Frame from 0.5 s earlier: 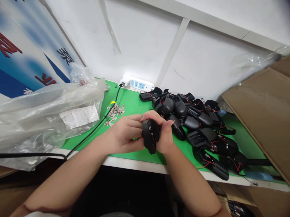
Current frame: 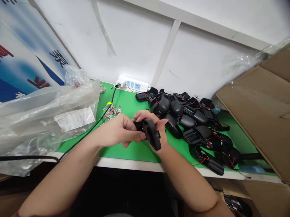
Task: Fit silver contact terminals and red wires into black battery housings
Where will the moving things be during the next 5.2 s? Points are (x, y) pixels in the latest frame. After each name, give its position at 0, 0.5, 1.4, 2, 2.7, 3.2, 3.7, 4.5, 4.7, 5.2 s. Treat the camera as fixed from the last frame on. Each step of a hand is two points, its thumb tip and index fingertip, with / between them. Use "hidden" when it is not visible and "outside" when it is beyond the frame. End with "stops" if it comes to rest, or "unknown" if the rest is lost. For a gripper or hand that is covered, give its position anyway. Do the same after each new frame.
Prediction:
black battery housing with red wires: (150, 133) (150, 123) (148, 132) (137, 130) (146, 130) (141, 132) (143, 136) (151, 136) (150, 136) (148, 130)
left hand: (144, 139)/(132, 145) (145, 122)/(138, 121) (147, 131)/(139, 133) (137, 130)/(128, 134) (137, 133)/(130, 139) unknown

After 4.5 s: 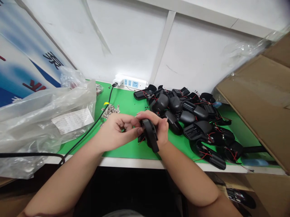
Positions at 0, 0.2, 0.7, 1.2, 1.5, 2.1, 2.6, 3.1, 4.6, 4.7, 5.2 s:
black battery housing with red wires: (149, 134) (147, 135) (146, 128) (136, 117) (111, 95) (108, 83) (113, 90) (130, 112) (130, 111) (131, 111) (131, 120)
small silver contact terminal: hidden hidden hidden hidden hidden hidden (113, 120) (139, 96) (138, 94) (138, 95) (132, 101)
left hand: (143, 134)/(135, 138) (143, 134)/(135, 136) (144, 130)/(136, 132) (134, 110)/(138, 105) (105, 70)/(130, 92) (94, 57)/(122, 73) (110, 71)/(127, 82) (135, 97)/(143, 104) (135, 98)/(142, 100) (135, 100)/(138, 105) (132, 103)/(126, 113)
right hand: (163, 119)/(134, 121) (164, 120)/(135, 119) (158, 120)/(136, 119) (148, 111)/(128, 112) (127, 106)/(117, 110) (108, 127)/(108, 128) (116, 119)/(118, 122) (142, 97)/(141, 100) (137, 96)/(139, 94) (136, 97)/(138, 94) (132, 101)/(135, 101)

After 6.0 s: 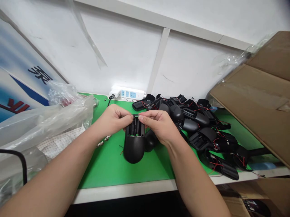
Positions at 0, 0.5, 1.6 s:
black battery housing with red wires: (134, 140) (136, 133) (136, 136)
right hand: (136, 117)/(138, 116) (137, 112)/(137, 115) (140, 113)/(139, 116)

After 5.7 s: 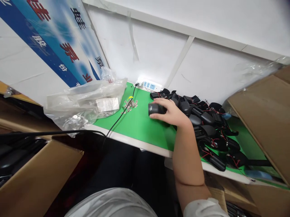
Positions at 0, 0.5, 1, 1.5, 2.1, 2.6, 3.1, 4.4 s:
black battery housing with red wires: (157, 110) (162, 110) (160, 111) (160, 105) (161, 102) (160, 96) (157, 97) (165, 92)
right hand: (151, 116)/(151, 105) (175, 89)/(151, 97) (171, 88)/(148, 96) (167, 87)/(152, 94) (175, 87)/(155, 90) (151, 102)/(161, 83) (152, 103)/(157, 87) (157, 102)/(160, 89)

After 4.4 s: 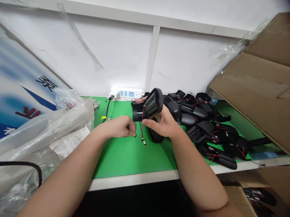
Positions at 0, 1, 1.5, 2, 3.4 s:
black battery housing with red wires: (148, 106) (134, 115) (134, 115) (137, 116) (137, 119)
left hand: (133, 135)/(134, 135) (134, 118)/(130, 121) (131, 119)/(128, 123) (130, 121)/(129, 127) (128, 122)/(124, 132)
right hand: (141, 124)/(140, 102) (133, 131)/(130, 107) (134, 132)/(131, 108) (133, 137)/(130, 106) (134, 138)/(128, 112)

